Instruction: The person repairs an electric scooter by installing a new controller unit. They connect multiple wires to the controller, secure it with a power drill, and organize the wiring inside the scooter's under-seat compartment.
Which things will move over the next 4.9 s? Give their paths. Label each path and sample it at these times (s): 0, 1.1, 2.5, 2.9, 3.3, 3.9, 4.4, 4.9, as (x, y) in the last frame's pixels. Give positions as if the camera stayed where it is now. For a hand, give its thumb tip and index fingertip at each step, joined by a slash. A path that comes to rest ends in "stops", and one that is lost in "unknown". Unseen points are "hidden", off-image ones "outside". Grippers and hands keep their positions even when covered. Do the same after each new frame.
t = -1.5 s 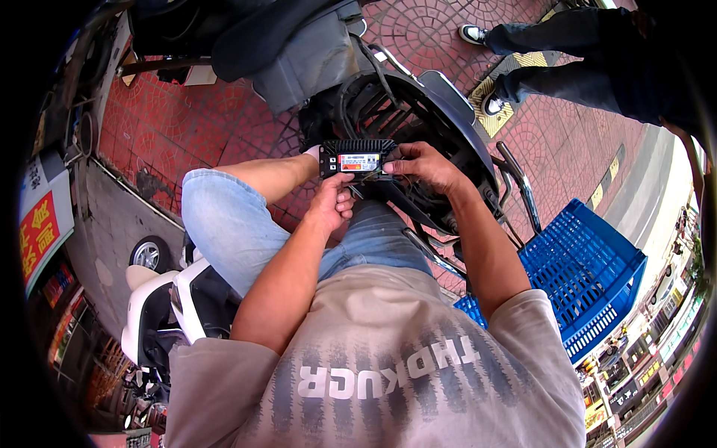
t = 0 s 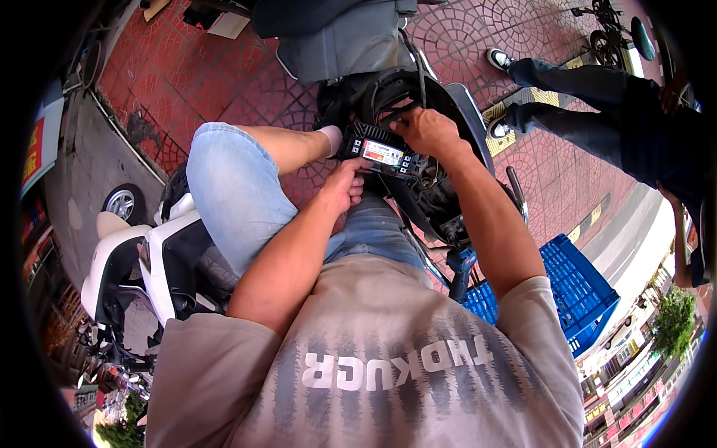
bunch of yellow, blue and green wires: (430, 170) (430, 170) (420, 160) (422, 160) (419, 161) (417, 163) stops
right hand: (393, 125)/(403, 122) (393, 131)/(390, 124) (402, 143)/(400, 142) (401, 140)/(404, 136) (396, 146)/(398, 142) (399, 152)/(399, 146) (414, 135)/(415, 132) (418, 156)/(421, 147)

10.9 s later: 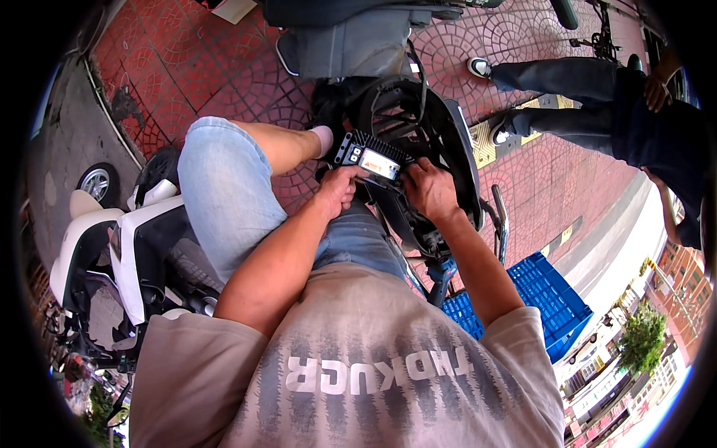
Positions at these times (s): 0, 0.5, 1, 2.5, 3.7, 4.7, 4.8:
black finned controller unit with white label: (375, 161) (376, 161) (377, 163) (373, 163) (360, 158) (373, 163) (376, 163)
left hand: (363, 173)/(357, 177) (364, 173)/(356, 179) (364, 174)/(359, 181) (362, 175)/(353, 180) (344, 167)/(344, 175) stops
right hand: (407, 178)/(413, 174) (407, 178)/(412, 173) (432, 159)/(437, 161) (412, 181)/(421, 183) (371, 182)/(364, 167) (389, 167)/(389, 157) (400, 167)/(402, 156)

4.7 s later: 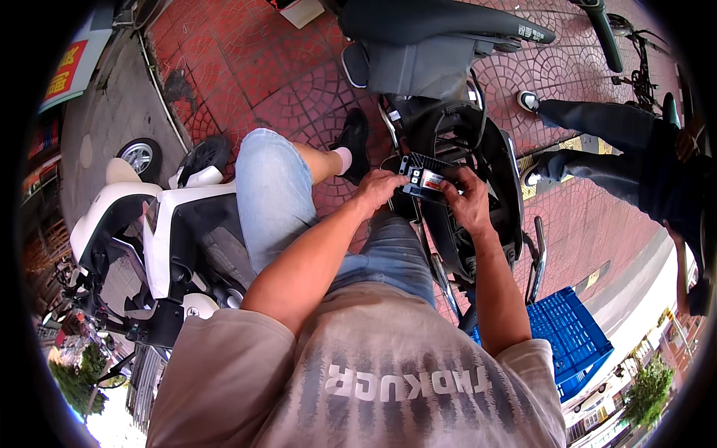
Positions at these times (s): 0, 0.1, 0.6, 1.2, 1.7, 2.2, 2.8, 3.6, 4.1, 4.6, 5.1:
black finned controller unit with white label: (430, 180) (433, 181) (436, 175) (455, 151) (459, 150) (451, 158) (451, 181) stops
left hand: (406, 179)/(399, 187) (406, 179)/(398, 185) (409, 154)/(401, 163) (424, 137)/(419, 143) (426, 140)/(432, 141) (422, 139)/(423, 146) (425, 162)/(423, 160) (421, 167)/(428, 172) stops
right hand: (446, 186)/(447, 177) (457, 187)/(459, 177) (445, 253)/(451, 258) (436, 308)/(434, 304) (383, 165)/(382, 170) (375, 168)/(374, 171) (413, 265)/(422, 268) (473, 210)/(477, 212) (468, 212)/(471, 218) (475, 213)/(482, 218) (506, 219)/(508, 228)

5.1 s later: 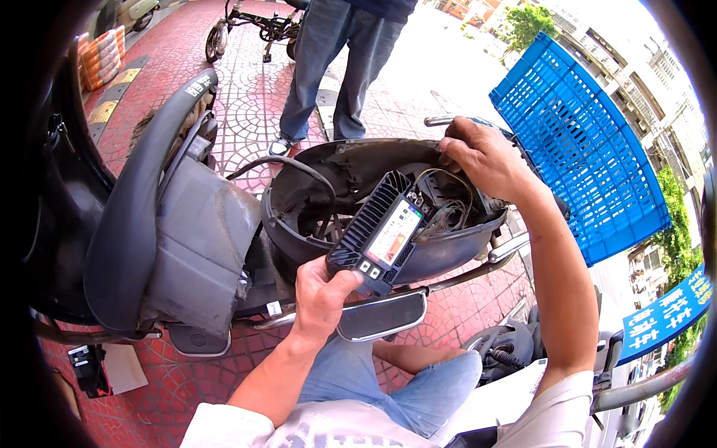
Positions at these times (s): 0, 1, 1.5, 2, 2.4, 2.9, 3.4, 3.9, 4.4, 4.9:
bunch of yellow, blue and green wires: (439, 190) (442, 199) (440, 205) (439, 200) (436, 204) (432, 210) (428, 216) (436, 202) (439, 206) (427, 200)
right hand: (445, 143)/(451, 146) (479, 227)/(479, 216) (438, 206)/(435, 195) (418, 187)/(421, 174) (407, 215)/(410, 203) (418, 218)/(418, 209) (432, 206)/(425, 199) (440, 185)/(436, 178) (433, 196)/(431, 185) (426, 205)/(428, 185)

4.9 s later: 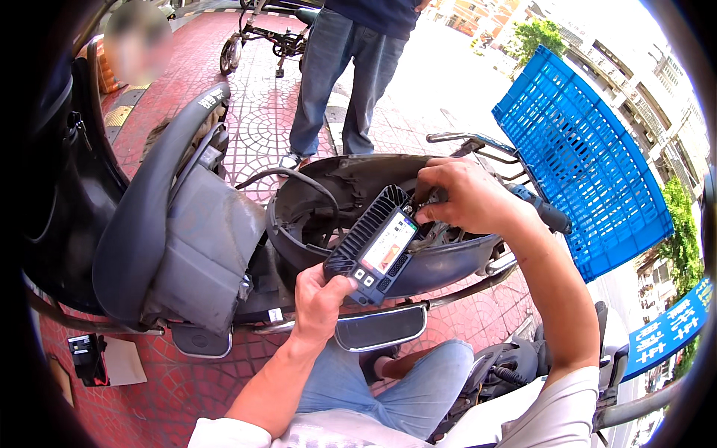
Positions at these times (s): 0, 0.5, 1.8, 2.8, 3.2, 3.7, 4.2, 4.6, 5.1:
right hand: (424, 218)/(426, 199) (442, 206)/(429, 199) (425, 213)/(427, 199) (426, 216)/(430, 206) (429, 219)/(433, 211) (428, 218)/(434, 208) (423, 215)/(437, 208) (423, 216)/(434, 210) (429, 216)/(435, 209)

